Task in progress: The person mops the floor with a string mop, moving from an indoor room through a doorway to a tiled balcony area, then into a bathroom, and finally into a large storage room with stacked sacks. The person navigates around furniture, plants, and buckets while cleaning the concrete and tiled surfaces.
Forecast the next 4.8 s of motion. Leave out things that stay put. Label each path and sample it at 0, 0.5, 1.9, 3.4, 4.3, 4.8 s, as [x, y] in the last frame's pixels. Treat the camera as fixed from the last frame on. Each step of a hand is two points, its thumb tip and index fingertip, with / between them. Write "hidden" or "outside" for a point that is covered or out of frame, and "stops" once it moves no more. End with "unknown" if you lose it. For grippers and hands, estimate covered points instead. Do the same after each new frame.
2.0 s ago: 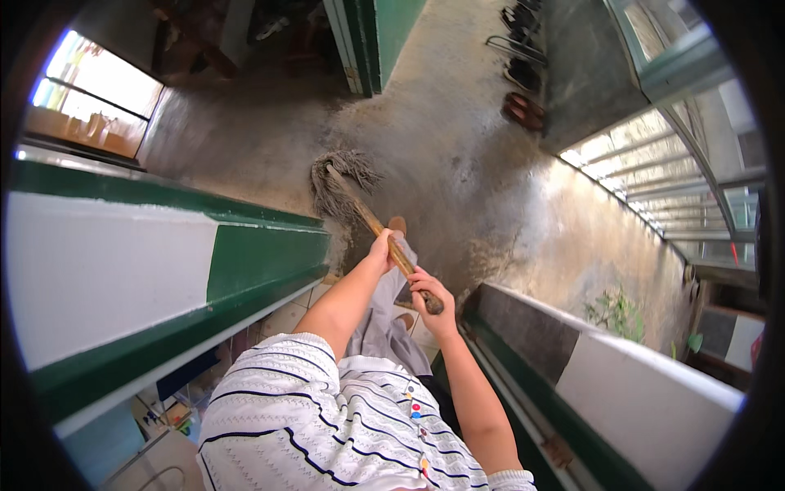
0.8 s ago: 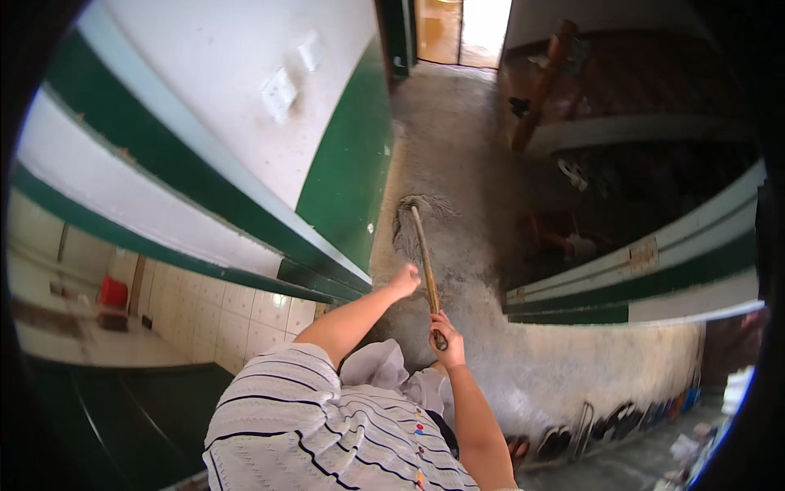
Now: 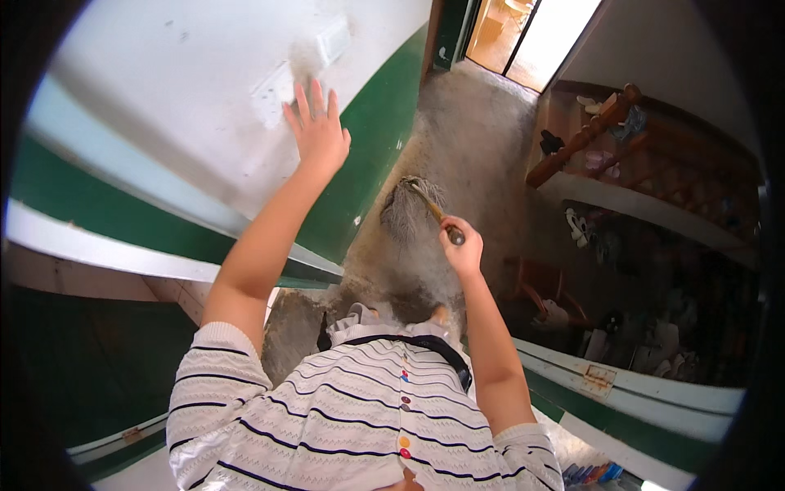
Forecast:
string mop with wooden handle: [429, 205] [456, 189] [489, 88] [505, 87] [495, 118] [514, 52]
left hand: [340, 131]/[333, 95] [434, 202]/[446, 216] [478, 108]/[479, 112] [496, 102]/[497, 106] [481, 134]/[485, 136] [498, 72]/[501, 72]
right hand: [441, 230]/[443, 224] [481, 203]/[481, 196] [524, 52]/[524, 53] [547, 51]/[546, 51] [505, 67]/[506, 71] [529, 27]/[527, 28]

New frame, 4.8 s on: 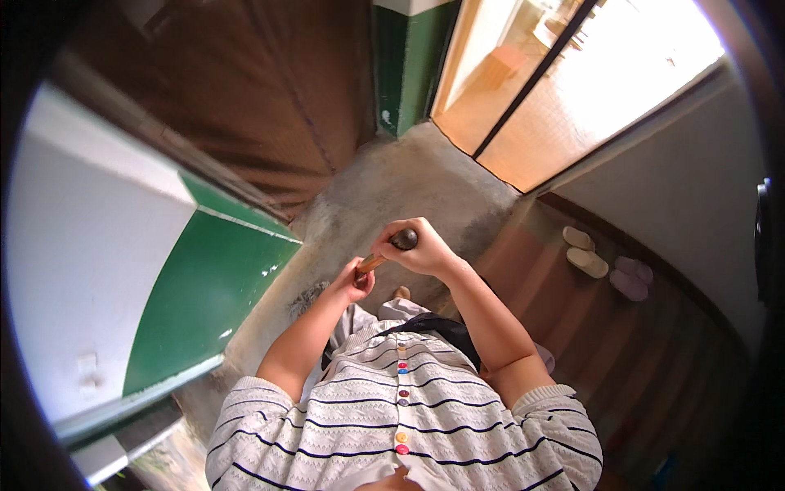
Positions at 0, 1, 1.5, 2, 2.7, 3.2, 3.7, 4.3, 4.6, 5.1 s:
string mop with wooden handle: [365, 265] [509, 94] [555, 44] [564, 70] [564, 43] [568, 63] [615, 57] [645, 96] [647, 118] [660, 118]
orange mesh curtain panel: [500, 68] [500, 68] outside outside [626, 54] stops
orange mesh curtain panel: [595, 92] [595, 92] [641, 69] [653, 147] hidden hidden hidden hidden [630, 97] [630, 97]
left hand: [363, 260]/[361, 267] [513, 121]/[515, 129] [546, 52]/[534, 52] [508, 18]/[483, 14] [520, 64]/[519, 83] [552, 76]/[552, 75] [608, 69]/[608, 70] [637, 115]/[636, 114] [634, 135]/[629, 133] [648, 113]/[650, 117]
right hand: [383, 250]/[381, 247] [545, 70]/[545, 70] [564, 27]/[565, 29] [595, 52]/[594, 56] [565, 33]/[566, 37] [582, 46]/[582, 50] [633, 50]/[632, 50] [663, 95]/[662, 94] [662, 104]/[662, 104] [663, 105]/[665, 107]

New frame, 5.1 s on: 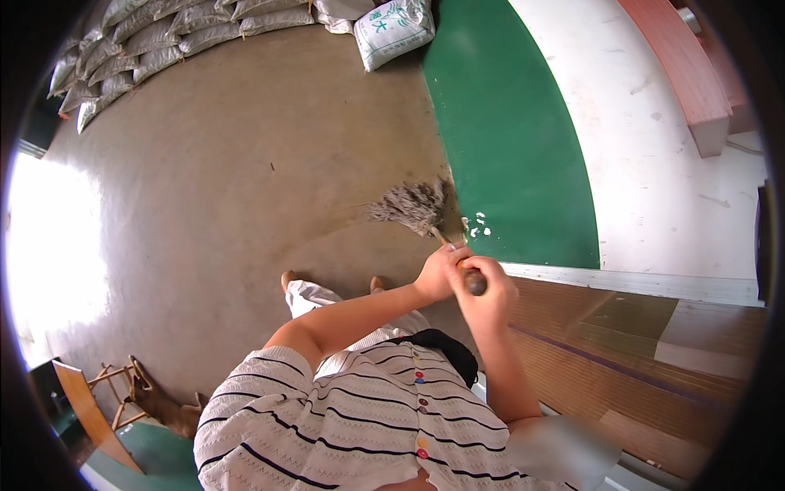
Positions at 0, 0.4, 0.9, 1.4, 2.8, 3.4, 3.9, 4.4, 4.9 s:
string mop with wooden handle: [442, 239] [293, 235] [254, 255] [317, 260] [237, 257] [148, 241] [187, 211] [319, 141] [327, 168]
left hand: [466, 274]/[468, 262] [282, 244]/[281, 242] [157, 280]/[162, 283] [223, 262]/[227, 264] [180, 270]/[181, 267] [117, 316]/[118, 313] [128, 275]/[131, 273] [256, 165]/[257, 162] [257, 163]/[260, 160]
right hand: [451, 269]/[469, 263] [322, 255]/[320, 222] [230, 277]/[231, 270] [281, 263]/[283, 261] [249, 263]/[251, 262] [155, 271]/[155, 273] [180, 240]/[181, 243] [310, 166]/[308, 166] [313, 196]/[312, 196]

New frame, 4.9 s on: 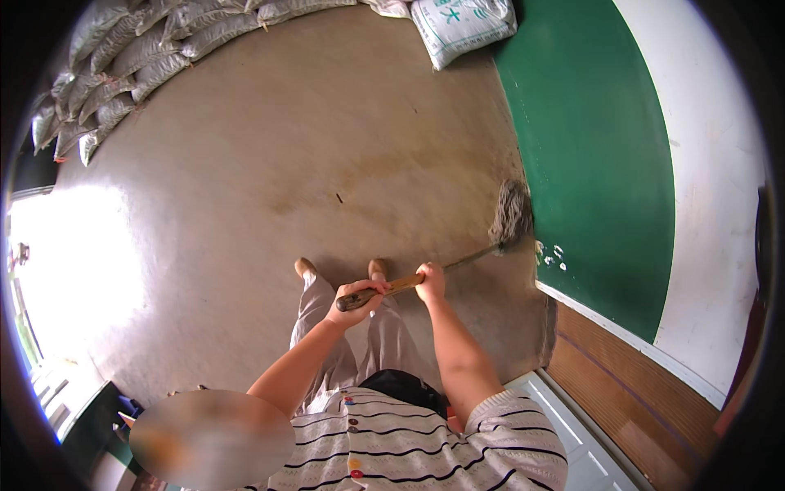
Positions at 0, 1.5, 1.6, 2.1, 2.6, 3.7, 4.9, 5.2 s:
string mop with wooden handle: [448, 268] [144, 109] [135, 117] [122, 135] [164, 100] [91, 179] [58, 231] [61, 212]
left hand: [380, 296]/[382, 290] [95, 165]/[98, 163] [92, 176]/[94, 174] [80, 192]/[84, 191] [112, 127]/[114, 124] [67, 204]/[68, 200] [46, 268]/[47, 267] [47, 244]/[48, 243]
right hand: [419, 274]/[419, 275] [158, 141]/[153, 142] [149, 148]/[145, 150] [133, 173]/[131, 168] [179, 129]/[182, 119] [114, 182]/[115, 175] [78, 244]/[76, 242] [81, 220]/[78, 216]

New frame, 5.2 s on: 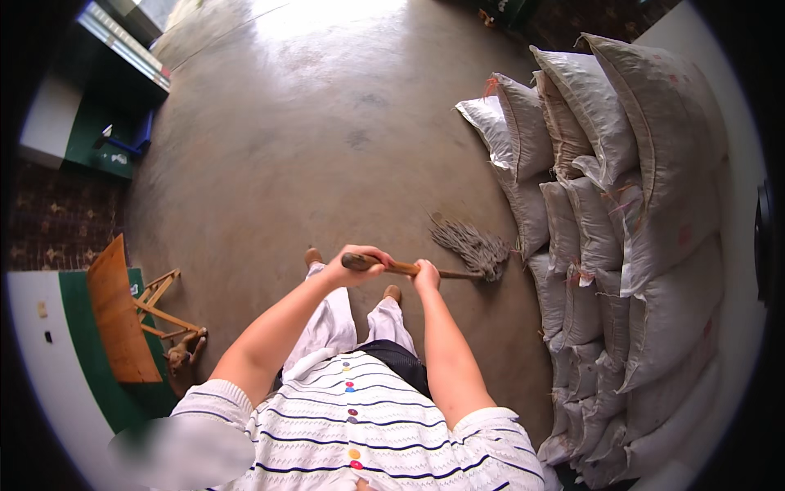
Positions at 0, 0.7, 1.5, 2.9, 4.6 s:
string mop with wooden handle: [435, 273] [334, 253] [304, 92] [257, 91] [257, 6]
left hand: [383, 269]/[386, 265] [316, 213]/[321, 213] [232, 82]/[235, 83] [249, 56]/[251, 57] [221, 2]/[223, 2]
right hand: [408, 275]/[415, 268] [331, 263]/[345, 264] [287, 122]/[287, 120] [256, 115]/[266, 116] [251, 26]/[253, 25]

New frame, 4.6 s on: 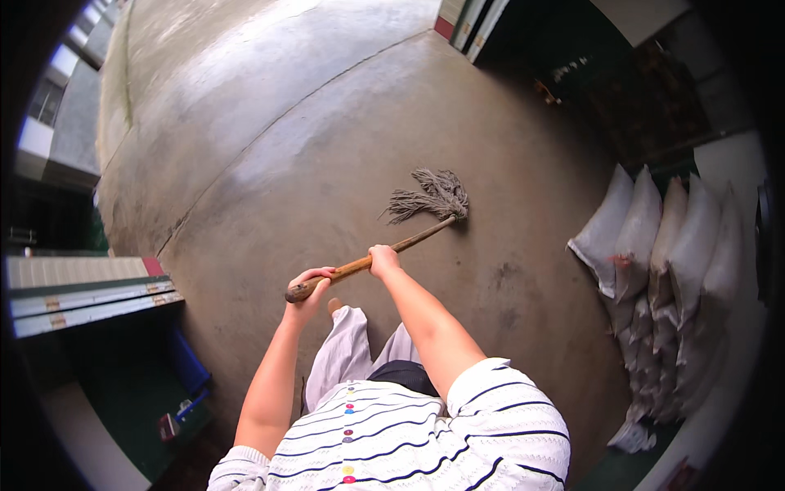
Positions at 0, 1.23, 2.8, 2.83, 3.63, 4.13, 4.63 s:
string mop with wooden handle: [395, 248] [489, 252] [413, 92] [416, 91] [559, 110] [560, 138] [503, 109]
left hand: [329, 282]/[332, 277] [491, 210]/[492, 211] [352, 89]/[353, 90] [352, 88]/[353, 89] [536, 89]/[535, 89] [531, 105]/[533, 104] [452, 45]/[454, 46]
right hand: [374, 265]/[372, 259] [468, 258]/[471, 257] [386, 112]/[382, 111] [387, 112]/[383, 111] [539, 119]/[540, 116] [534, 146]/[535, 142] [461, 99]/[464, 96]

